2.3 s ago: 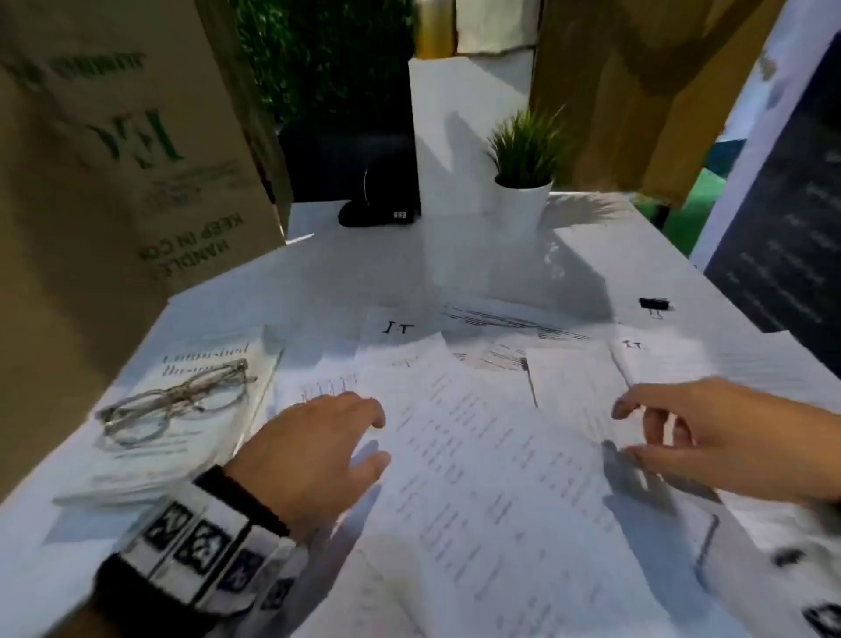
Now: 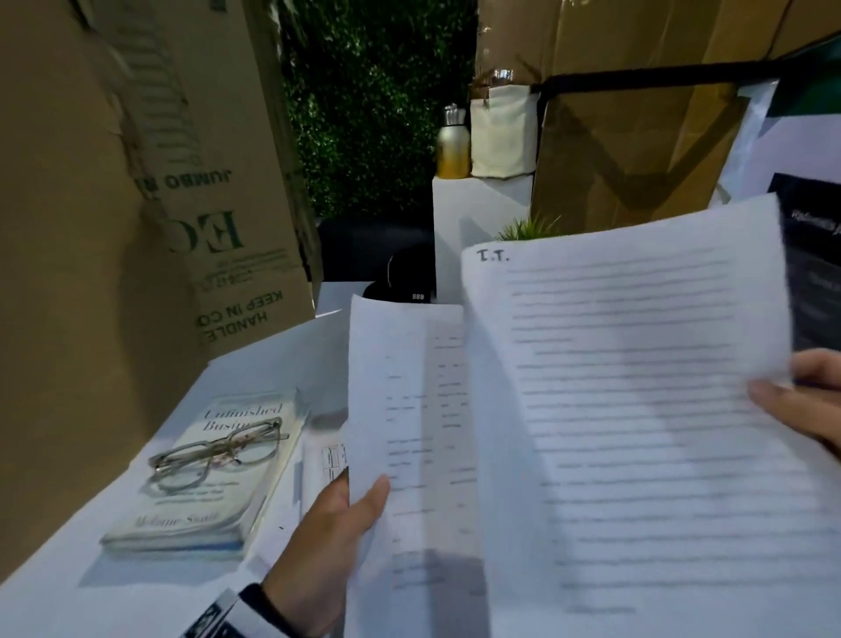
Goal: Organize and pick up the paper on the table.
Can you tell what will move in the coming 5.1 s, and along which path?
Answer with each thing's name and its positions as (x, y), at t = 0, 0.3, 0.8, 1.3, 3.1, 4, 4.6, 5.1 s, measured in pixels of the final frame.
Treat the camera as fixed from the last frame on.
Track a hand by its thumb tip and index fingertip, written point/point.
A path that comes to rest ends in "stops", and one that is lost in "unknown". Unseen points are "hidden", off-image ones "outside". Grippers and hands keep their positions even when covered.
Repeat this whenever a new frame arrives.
stack of white printed papers: (418, 460) (516, 496) (448, 512) (456, 503) hidden (449, 435) (521, 343) (512, 416)
text sheet marked I.T.: (637, 428) (523, 496) (448, 519) (459, 510) hidden hidden hidden hidden
three-column sheet marked I.T.: hidden hidden hidden hidden hidden (448, 441) (510, 368) hidden
left hand: (390, 480)/(405, 460) (424, 504)/(402, 473) (379, 546)/(379, 533) (393, 546)/(390, 520) unknown
right hand: (737, 416)/(735, 402) (618, 472)/(613, 471) (645, 495)/(680, 446) (633, 516)/(617, 426) unknown

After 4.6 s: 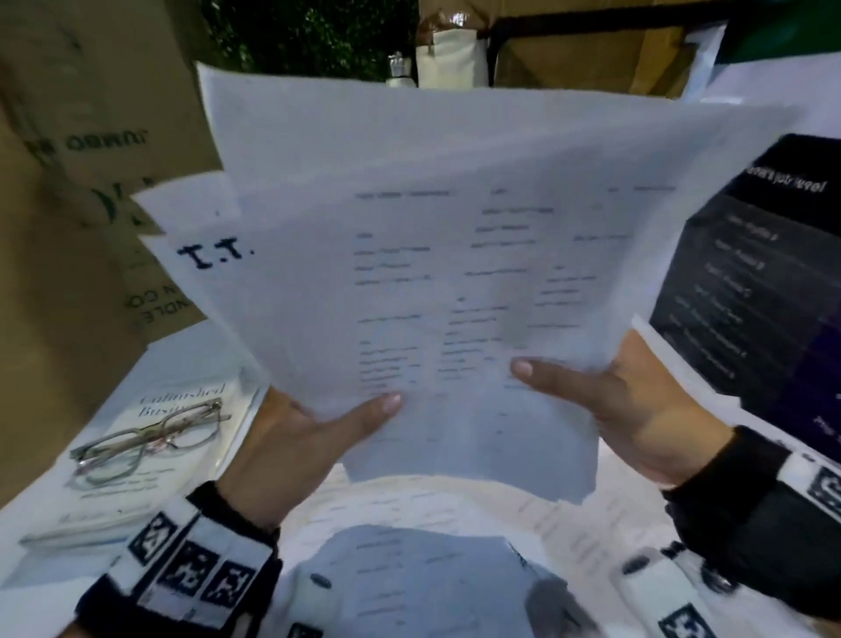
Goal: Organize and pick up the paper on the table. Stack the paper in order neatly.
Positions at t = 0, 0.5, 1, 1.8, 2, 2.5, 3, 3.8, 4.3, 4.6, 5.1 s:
stack of white printed papers: (453, 303) (446, 380) (564, 485) (541, 432) (544, 393) (596, 395) (550, 297) (468, 321) (349, 375) (326, 481) (349, 441)
left hand: (388, 406)/(376, 349) (384, 393)/(390, 367) (525, 467)/(513, 440) (490, 442)/(484, 420) (483, 403)/(489, 392) (537, 389)/(526, 375) (486, 285)/(485, 265) (425, 341)/(409, 322) (285, 380)/(293, 365) (289, 497)/(288, 488) (283, 443)/(286, 425)
right hand: (512, 373)/(508, 318) (534, 372)/(513, 345) (618, 458)/(626, 454) (604, 396)/(618, 387) (619, 345)/(632, 336) (687, 344)/(661, 308) (646, 264)/(623, 241) (514, 339)/(509, 319) (456, 444)/(463, 404) (411, 469)/(428, 388) (410, 401)/(407, 373)

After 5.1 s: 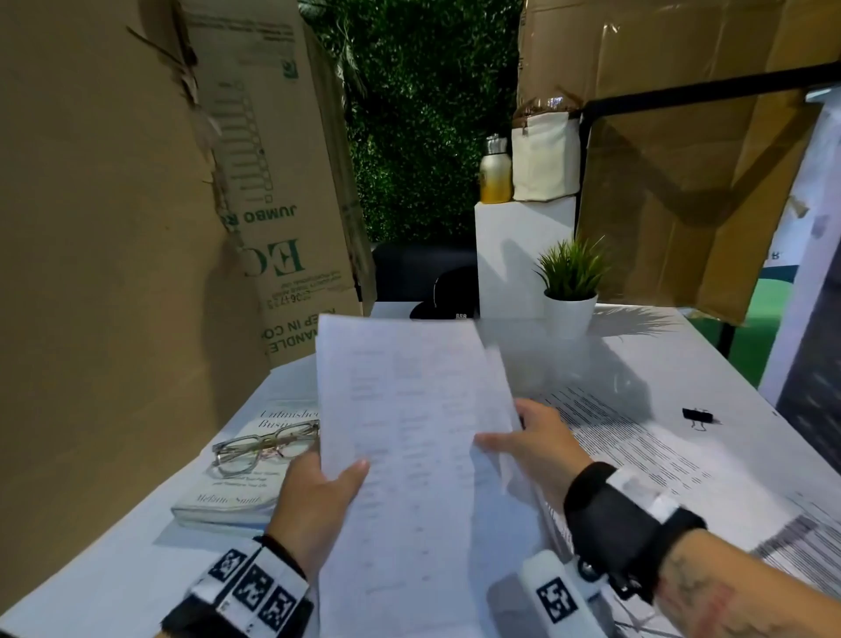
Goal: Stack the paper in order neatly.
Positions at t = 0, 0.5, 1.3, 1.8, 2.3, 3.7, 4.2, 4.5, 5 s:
stack of white printed papers: (420, 474) (457, 160) (468, 402) (408, 267) (421, 385) (495, 329) (437, 337) (418, 335) (499, 431)
densely printed white sheet: hidden hidden hidden hidden hidden (500, 522) (477, 540) (507, 499) (625, 457)
left hand: (365, 465)/(369, 450) (408, 191)/(398, 156) (419, 428)/(423, 418) (362, 294)/(369, 280) (357, 388)/(383, 359) (466, 345)/(462, 342) (399, 352)/(399, 349) (380, 359)/(381, 356) (443, 415)/(451, 412)
right hand: (479, 446)/(478, 419) (519, 185)/(520, 154) (506, 470)/(510, 446) (419, 548)/(444, 437) (499, 402)/(481, 393) (524, 356)/(536, 351) (538, 502)/(538, 448) (570, 413)/(578, 417) (588, 365)/(577, 357)

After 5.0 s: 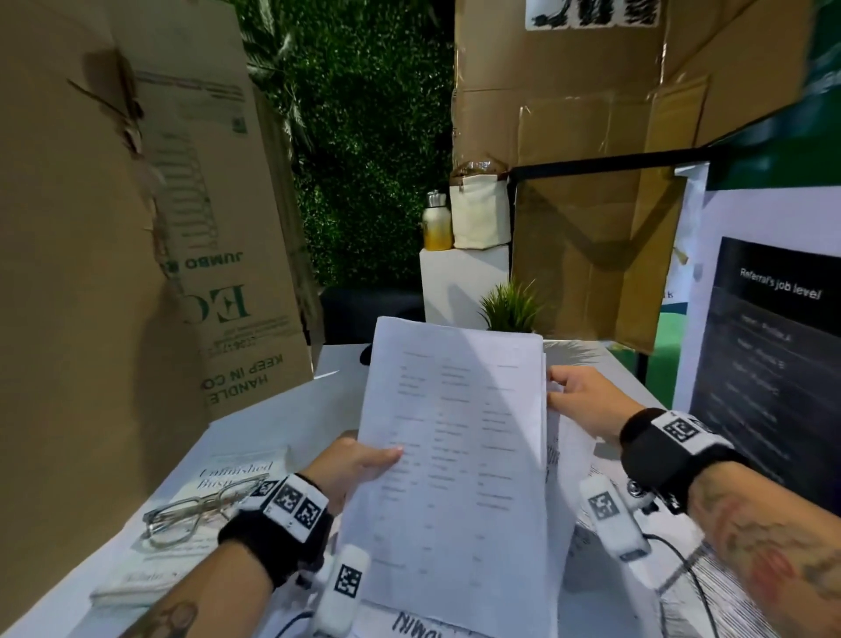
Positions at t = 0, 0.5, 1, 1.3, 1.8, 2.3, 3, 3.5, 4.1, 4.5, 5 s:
stack of white printed papers: (453, 467) (439, 429) (436, 388) (430, 400) (428, 410) (410, 436) (436, 410) (415, 404) (390, 404) (419, 402) (392, 411)
densely printed white sheet: (565, 480) (535, 399) hidden hidden hidden hidden hidden hidden hidden hidden hidden
printed sheet with handwritten I.T. label: hidden hidden (444, 590) (444, 590) (444, 590) (444, 590) (444, 590) (444, 590) (530, 425) (554, 384) hidden
left hand: (398, 456)/(407, 453) (403, 437)/(395, 418) (402, 400)/(392, 368) (392, 384)/(386, 374) (386, 428)/(386, 422) (363, 450)/(366, 444) (383, 427)/(368, 389) (375, 420)/(371, 419) (352, 429)/(362, 419) (378, 420)/(381, 413) (348, 415)/(335, 390)
right hand: (528, 398)/(519, 391) (497, 455)/(491, 434) (476, 385)/(472, 352) (465, 389)/(465, 364) (494, 473)/(492, 448) (586, 491)/(589, 464) (492, 402)/(486, 401) (509, 491)/(513, 445) (550, 421)/(546, 425) (530, 445)/(513, 429) (513, 473)/(519, 478)

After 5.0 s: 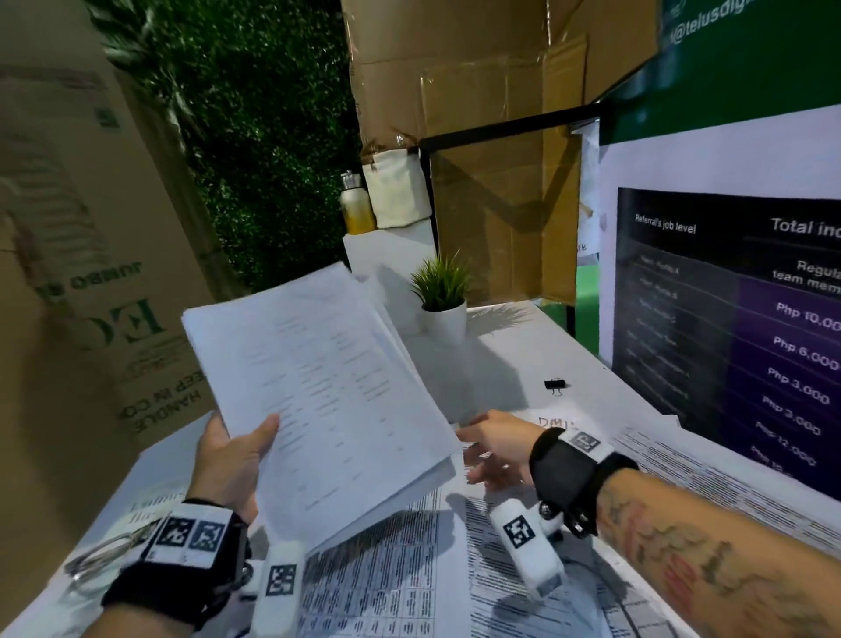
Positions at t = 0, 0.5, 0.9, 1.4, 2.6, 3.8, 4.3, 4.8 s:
stack of white printed papers: (326, 401) (339, 428) (345, 434) (307, 411) (369, 405) (308, 404) (307, 407) (333, 391)
left hand: (278, 414)/(262, 391) (263, 429)/(278, 418) (280, 423)/(288, 408) (238, 417)/(244, 399) (330, 436)/(322, 394) (254, 418)/(259, 408) (251, 416)/(257, 405) (280, 409)/(306, 401)
right hand: (454, 437)/(461, 441) (444, 380)/(437, 389) (457, 399)/(459, 427) (479, 436)/(487, 432) (429, 420)/(418, 385) (476, 478)/(492, 424) (468, 443)/(469, 411) (468, 359)/(460, 350)

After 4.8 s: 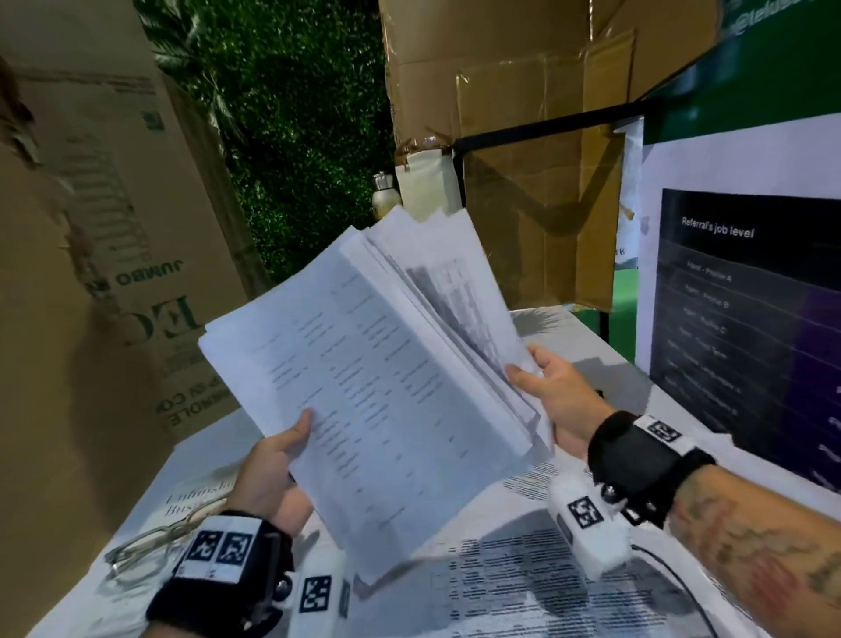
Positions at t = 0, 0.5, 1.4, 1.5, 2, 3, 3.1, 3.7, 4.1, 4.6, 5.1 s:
stack of white printed papers: (368, 395) (420, 408) (413, 417) (427, 422) (389, 396) (403, 413) (409, 411) (470, 411) (460, 420) (485, 435) (475, 431)
white sheet with printed table: (526, 579) (526, 579) (526, 579) (526, 579) (590, 500) (486, 592) (485, 594) hidden hidden hidden hidden
white sheet with dense paragraphs: hidden hidden hidden hidden hidden (731, 542) (732, 536) (623, 371) hidden hidden hidden
left hand: (315, 411)/(342, 405) (354, 399)/(305, 343) (364, 436)/(364, 432) (378, 439)/(381, 427) (352, 428)/(362, 409) (369, 431)/(379, 417) (369, 432)/(376, 412) (412, 433)/(412, 414) (403, 436)/(413, 418) (415, 420)/(383, 363) (419, 445)/(418, 420)
right hand: (506, 366)/(497, 357) (474, 392)/(466, 362) (604, 459)/(614, 414) (638, 483)/(653, 434) (635, 430)/(631, 421) (701, 484)/(740, 425) (713, 486)/(749, 462) (628, 361)/(630, 358) (582, 375)/(543, 381) (565, 392)/(550, 363) (532, 421)/(523, 389)

